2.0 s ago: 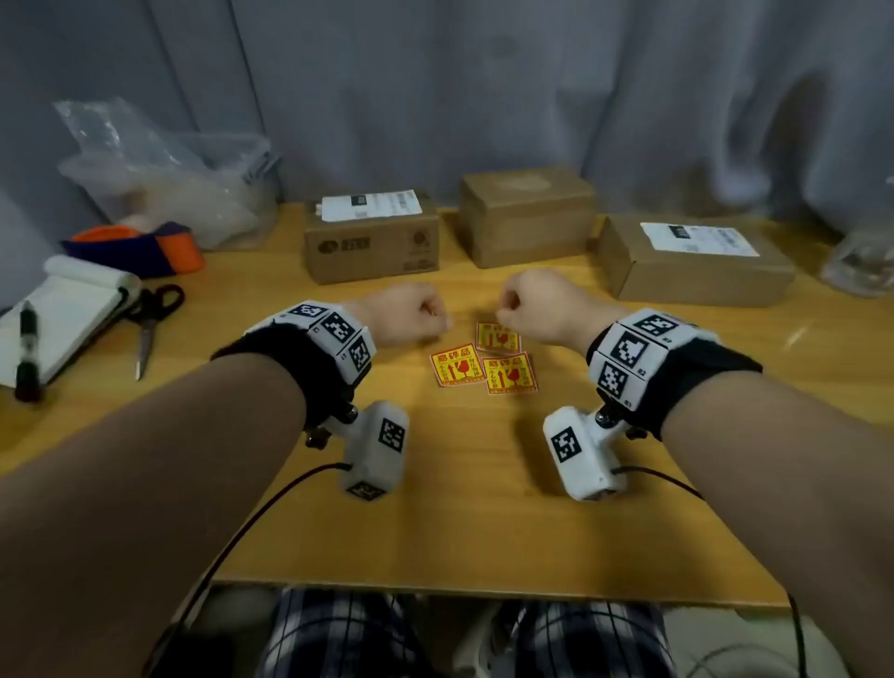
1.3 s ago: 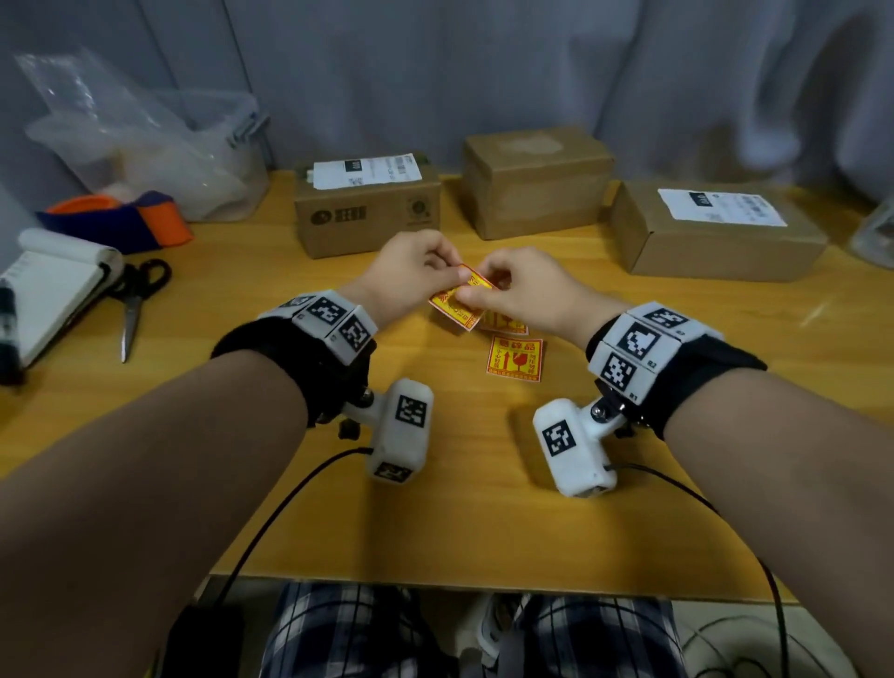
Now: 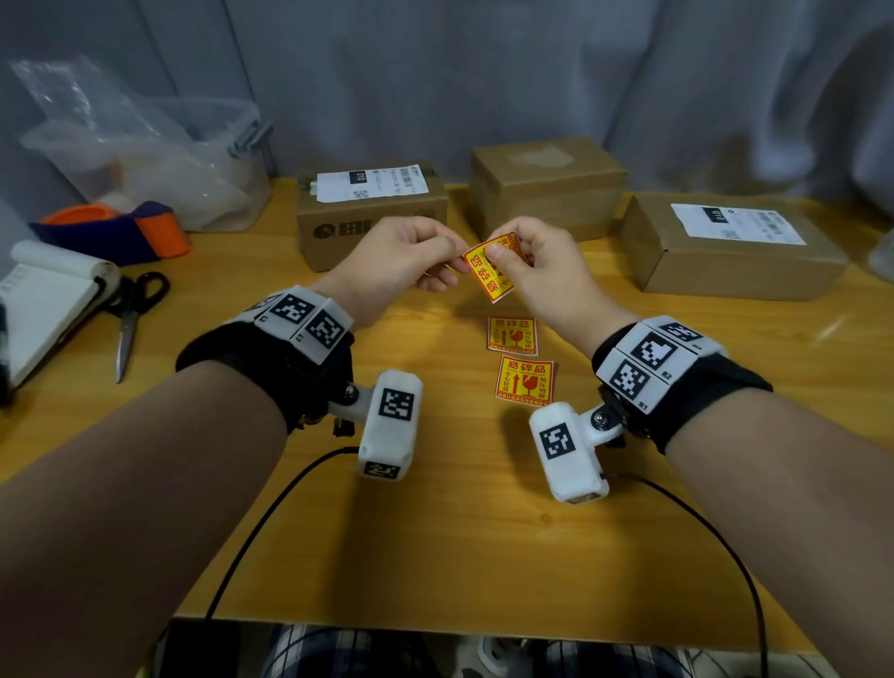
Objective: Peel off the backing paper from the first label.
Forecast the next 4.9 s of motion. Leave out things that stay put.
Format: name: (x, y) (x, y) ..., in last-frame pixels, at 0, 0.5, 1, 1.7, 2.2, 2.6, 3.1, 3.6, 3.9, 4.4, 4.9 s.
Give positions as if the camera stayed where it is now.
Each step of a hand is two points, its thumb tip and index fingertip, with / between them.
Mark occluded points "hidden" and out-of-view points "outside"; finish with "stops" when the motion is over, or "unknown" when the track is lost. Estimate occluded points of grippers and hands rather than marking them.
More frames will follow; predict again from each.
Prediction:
yellow and red fragile label: (492, 267) (498, 267) (499, 269) (502, 267) (499, 267) (501, 265) (516, 244) (516, 247) (510, 251) (486, 279) (484, 285)
left hand: (460, 245)/(471, 253) (467, 252)/(474, 261) (469, 253)/(476, 263) (475, 248)/(480, 258) (474, 251)/(480, 262) (474, 252)/(482, 260) (486, 267)/(489, 273) (480, 259)/(487, 264) (480, 257)/(488, 260) (481, 257)/(484, 259) (480, 261)/(488, 265)
right hand: (484, 246)/(482, 244) (489, 246)/(486, 245) (491, 247)/(488, 245) (493, 246)/(491, 244) (492, 244)/(489, 244) (492, 244)/(490, 245) (514, 232)/(524, 216) (516, 234)/(523, 220) (506, 241)/(519, 221) (482, 251)/(477, 251) (487, 257)/(477, 256)

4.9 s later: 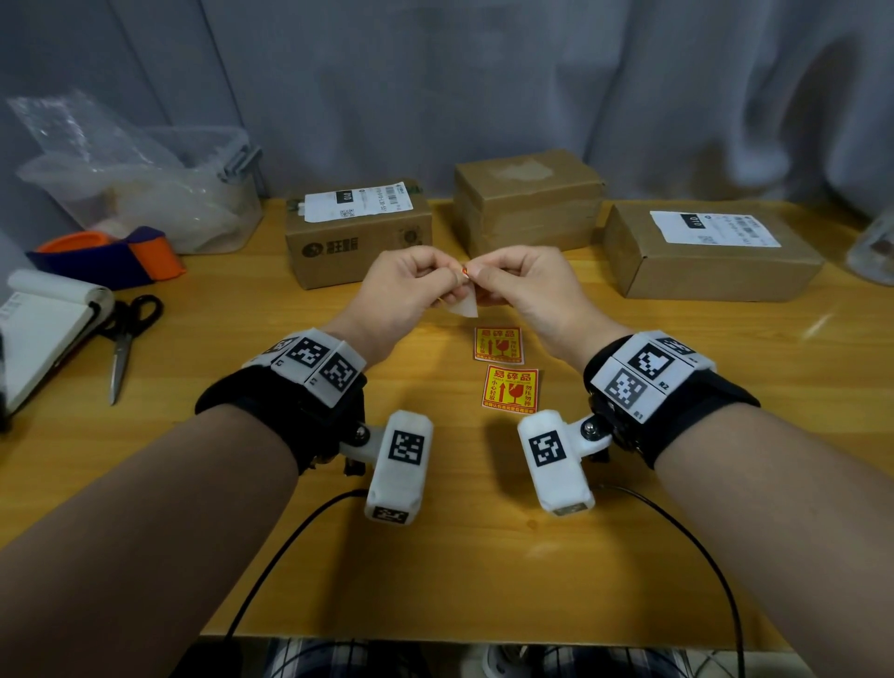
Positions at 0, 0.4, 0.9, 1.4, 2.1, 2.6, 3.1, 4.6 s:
yellow and red fragile label: (465, 298) (462, 300) (463, 298) (464, 291) (469, 257) (460, 265) (489, 256) (480, 269)
left hand: (462, 275)/(470, 278) (460, 278)/(465, 280) (460, 274)/(468, 276) (463, 276)/(466, 274) (474, 263)/(476, 270) (461, 274)/(467, 277) (435, 259)/(447, 266) (471, 248)/(478, 259)
right hand: (469, 270)/(458, 270) (464, 273)/(457, 270) (470, 271)/(464, 273) (467, 266)/(461, 267) (479, 258)/(474, 262) (469, 273)/(464, 274) (511, 249)/(504, 251) (476, 237)/(482, 255)

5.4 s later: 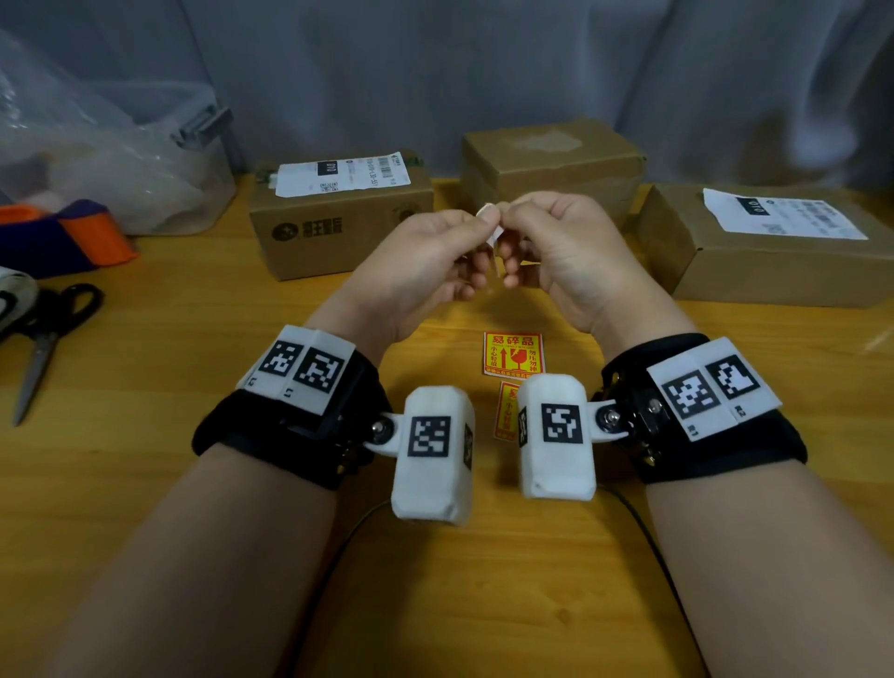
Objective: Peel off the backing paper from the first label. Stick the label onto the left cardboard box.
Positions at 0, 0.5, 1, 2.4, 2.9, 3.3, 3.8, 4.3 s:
yellow and red fragile label: (492, 229) (483, 235) (487, 239) (514, 227) (536, 203) (508, 241) (476, 252) (412, 185)
white backing paper: hidden hidden hidden (470, 228) (444, 258) (465, 336) stops
left hand: (499, 210)/(503, 252) (487, 215)/(482, 242) (480, 216)/(479, 238) (450, 220)/(439, 236) (448, 251)/(448, 251) (461, 293)/(465, 292) (468, 232)/(453, 237) (403, 159)/(392, 170)
right hand: (490, 210)/(488, 235) (511, 162)/(475, 243) (486, 204)/(490, 226) (522, 209)/(539, 226) (542, 175)/(539, 190) (517, 217)/(503, 238) (475, 222)/(466, 251) (423, 156)/(409, 229)

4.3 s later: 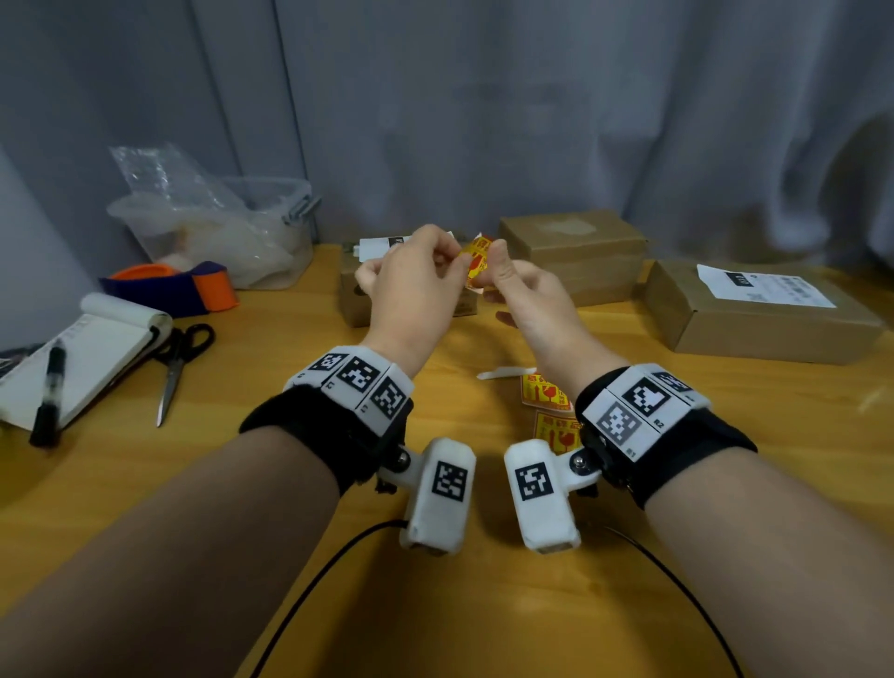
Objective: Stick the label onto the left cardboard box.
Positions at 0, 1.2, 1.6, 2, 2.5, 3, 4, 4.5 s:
yellow and red fragile label: (478, 259) (507, 212) (497, 263) (485, 273) stops
cardboard box with printed logo and shipping label: (384, 277) (440, 277) (456, 291) (448, 296) (449, 294) (448, 295) (460, 297) (458, 297)
left hand: (472, 241)/(464, 248) (437, 317)/(392, 216) (444, 327)/(424, 233) (443, 328)/(446, 225) (440, 325)/(471, 225) (442, 322)/(473, 236) (473, 241)/(443, 241) (468, 244)/(445, 242)
right hand: (490, 240)/(471, 288) (499, 235)/(488, 215) (497, 254)/(491, 249) (476, 260)/(470, 259) (480, 259)/(471, 254) (484, 254)/(477, 250) (487, 249)/(506, 220) (481, 244)/(509, 221)

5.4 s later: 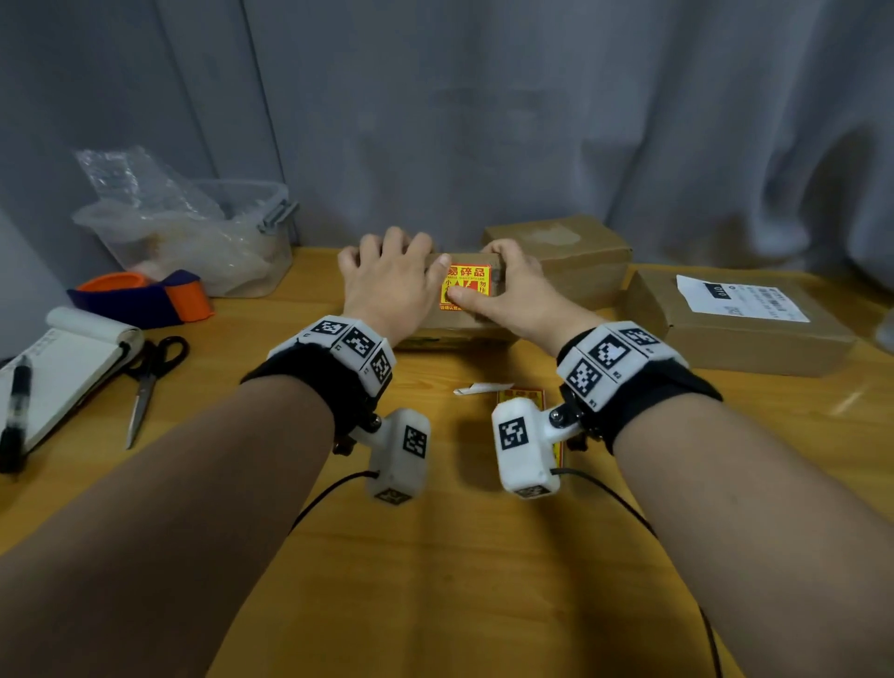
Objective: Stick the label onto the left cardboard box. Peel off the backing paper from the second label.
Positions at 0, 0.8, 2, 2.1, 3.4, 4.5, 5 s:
yellow and red fragile label: (465, 287) (465, 288) (408, 304) stops
yellow and red fragile label: (522, 396) (522, 396) (522, 396) (522, 396) (529, 365) (537, 363) (540, 360)
cardboard box with printed logo and shipping label: (439, 303) (435, 301) (396, 284) (395, 282) (393, 302) stops
left hand: (443, 255)/(424, 253) (459, 277)/(427, 251) (406, 301)/(404, 258) (405, 297)/(403, 258) (497, 340)/(494, 344) (502, 353)/(503, 363) (505, 356)/(509, 362)
right hand: (450, 289)/(481, 251) (464, 265)/(481, 254) (483, 303)/(468, 285) (497, 299)/(486, 290) (527, 359)/(527, 367) (539, 356)/(530, 365) (539, 354)/(531, 361)

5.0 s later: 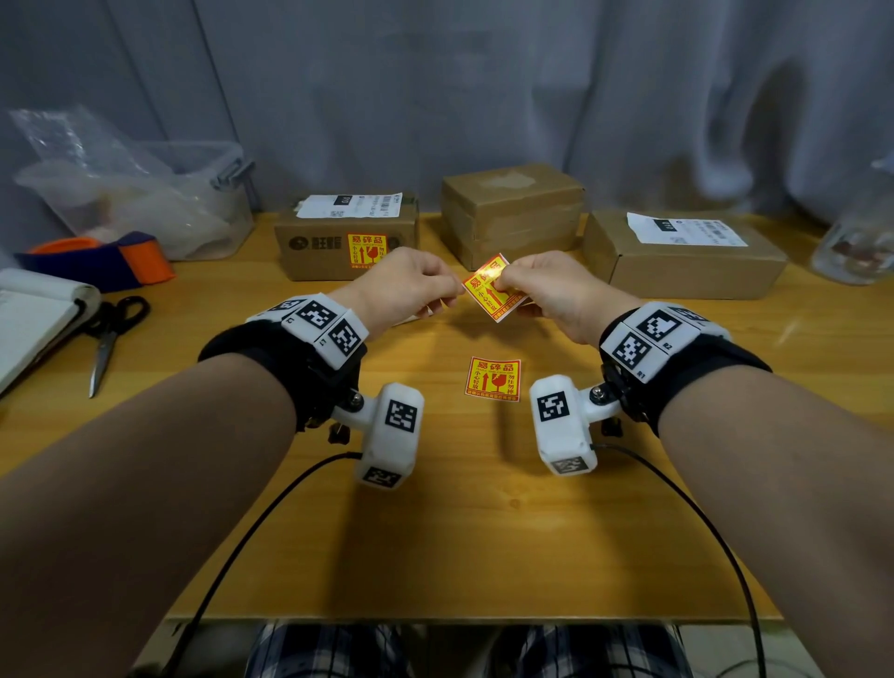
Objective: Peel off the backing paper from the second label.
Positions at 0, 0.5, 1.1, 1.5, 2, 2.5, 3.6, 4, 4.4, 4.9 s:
yellow and red fragile label: (493, 287) (493, 288) (491, 288) (481, 271) (469, 274) (467, 285) (465, 287) (466, 287) (466, 288) (459, 293)
left hand: (460, 285)/(464, 292) (460, 284)/(466, 292) (461, 281)/(469, 289) (451, 272)/(457, 278) (470, 266)/(475, 276) (466, 268)/(472, 276) (468, 269)/(472, 278) (468, 269)/(472, 277) (468, 272)/(473, 281) (460, 274)/(463, 279)
right hand: (493, 283)/(487, 292) (491, 285)/(486, 295) (488, 284)/(484, 295) (487, 255)/(500, 238) (473, 259)/(467, 253) (469, 264)/(462, 260) (469, 263)/(462, 260) (471, 262)/(463, 260) (470, 264)/(463, 261) (465, 269)/(459, 275)

